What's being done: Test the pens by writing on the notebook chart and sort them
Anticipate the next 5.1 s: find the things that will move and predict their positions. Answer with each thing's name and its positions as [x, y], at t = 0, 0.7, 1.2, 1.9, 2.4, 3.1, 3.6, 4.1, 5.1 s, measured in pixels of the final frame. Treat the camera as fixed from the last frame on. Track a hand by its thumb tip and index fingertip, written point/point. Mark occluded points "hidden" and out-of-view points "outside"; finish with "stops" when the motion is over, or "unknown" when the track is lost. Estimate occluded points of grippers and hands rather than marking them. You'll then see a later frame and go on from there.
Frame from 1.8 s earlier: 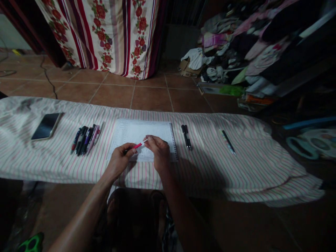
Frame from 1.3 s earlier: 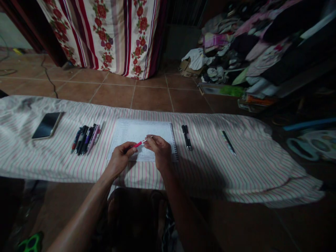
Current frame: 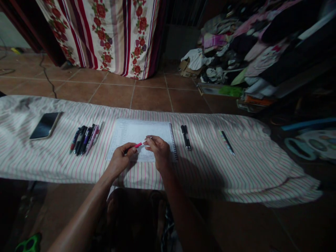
left hand: [137, 149]/[139, 148] [138, 149]/[139, 148] [138, 150]/[139, 148] [139, 150]/[140, 147] [139, 149]/[139, 146] [139, 149]/[137, 145] [135, 144]/[133, 138] [136, 143]/[134, 140] [134, 142]/[133, 141]

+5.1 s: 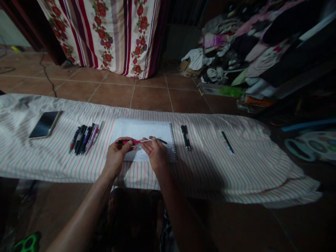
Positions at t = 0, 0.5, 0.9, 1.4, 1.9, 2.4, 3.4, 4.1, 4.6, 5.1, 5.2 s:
pink pen barrel: [131, 142] [132, 142] [132, 142] [133, 142] [134, 144] [140, 149] [142, 150] [145, 150] [149, 149] [146, 145] [144, 144]
white pen ink refill: [146, 141] [149, 142] [150, 143] [151, 142] [149, 142] [148, 144] [149, 144] [155, 142] [160, 141] [165, 139] [169, 138]
left hand: [134, 141]/[132, 140] [134, 141]/[133, 140] [135, 141]/[133, 140] [136, 143]/[133, 141] [139, 145]/[136, 141] [140, 148]/[140, 147] [142, 153]/[145, 144] [150, 149]/[150, 146] [152, 148]/[151, 146] [155, 144]/[154, 146] [153, 143]/[151, 143]

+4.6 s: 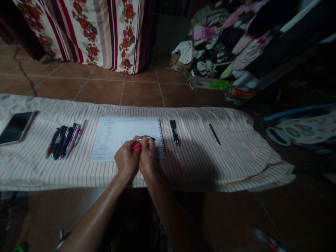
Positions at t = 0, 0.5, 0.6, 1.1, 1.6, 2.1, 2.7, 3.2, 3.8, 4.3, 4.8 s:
pink pen barrel: [135, 146] [131, 143] [128, 142] [128, 143] stops
white pen ink refill: [146, 137] [151, 135] [156, 134] [153, 134] [150, 135] [149, 136] [148, 136] [147, 137] [146, 137] [149, 137] [149, 136]

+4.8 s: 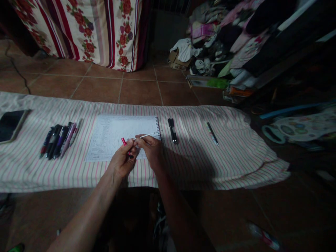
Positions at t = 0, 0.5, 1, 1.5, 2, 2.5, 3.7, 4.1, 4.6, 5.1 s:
pink pen barrel: [125, 144] [126, 144] [129, 142] [130, 145] [129, 146] [130, 146] [130, 142] [133, 144] [134, 144] [130, 142]
white pen ink refill: [147, 135] [148, 134] [156, 129] [148, 132] [146, 132] [146, 134] [135, 129] [138, 136] [139, 135] [134, 133]
left hand: [134, 142]/[133, 141] [135, 141]/[134, 143] [138, 141]/[138, 140] [138, 147]/[139, 143] [137, 143]/[138, 152] [137, 144]/[137, 151] [131, 141]/[135, 147] [134, 143]/[138, 146] [136, 143]/[137, 152] [132, 140]/[137, 143]
right hand: [137, 138]/[135, 138] [137, 139]/[135, 141] [143, 135]/[142, 137] [138, 139]/[136, 142] [136, 140]/[134, 142] [136, 140]/[132, 142] [138, 135]/[138, 127] [138, 135]/[135, 136] [137, 134]/[134, 135] [141, 133]/[137, 130]

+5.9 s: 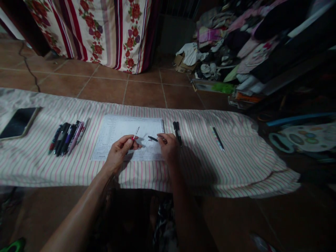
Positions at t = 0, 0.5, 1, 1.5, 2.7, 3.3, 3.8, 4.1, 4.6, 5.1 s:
pink pen barrel: [133, 141] [132, 142] [135, 142] [136, 143] [140, 147] stops
white pen ink refill: [136, 132] [136, 134] [139, 135] [141, 136] [146, 142] stops
black pen grip section: [153, 139] [153, 138] [155, 131] [159, 130] [156, 134] [154, 133] [153, 134] [152, 135] [152, 134] [155, 133]
left hand: [134, 141]/[137, 139] [134, 141]/[137, 138] [138, 143]/[139, 141] [139, 144]/[141, 143] [144, 145]/[144, 149] stops
right hand: [159, 138]/[157, 136] [154, 140]/[153, 137] [157, 134]/[157, 129] [165, 129]/[160, 127] [160, 131]/[156, 132] [155, 131]/[153, 133] [154, 131]/[151, 133] [152, 133]/[150, 134] [152, 133]/[150, 133] [155, 132]/[152, 132]

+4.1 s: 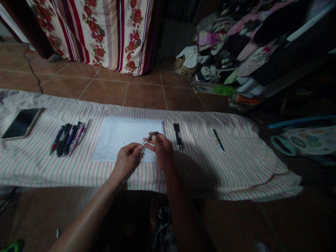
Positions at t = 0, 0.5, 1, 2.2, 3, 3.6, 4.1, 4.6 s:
white pen ink refill: [145, 143] [145, 142] [146, 142] [142, 139] [139, 138] [145, 143] stops
black pen grip section: [153, 136] [153, 135] [155, 134] [164, 132] [160, 132] [156, 133] [154, 134] [150, 136]
left hand: [145, 146]/[145, 150] [143, 146]/[143, 150] [144, 146]/[143, 150] [140, 143]/[140, 148] [139, 145]/[140, 143] [145, 148]/[145, 147] stops
right hand: [153, 134]/[150, 135] [153, 135]/[150, 135] [156, 133]/[153, 133] [166, 132]/[163, 130] [161, 131]/[158, 130] [157, 132]/[154, 130] [154, 135]/[151, 132] [150, 137]/[148, 134]

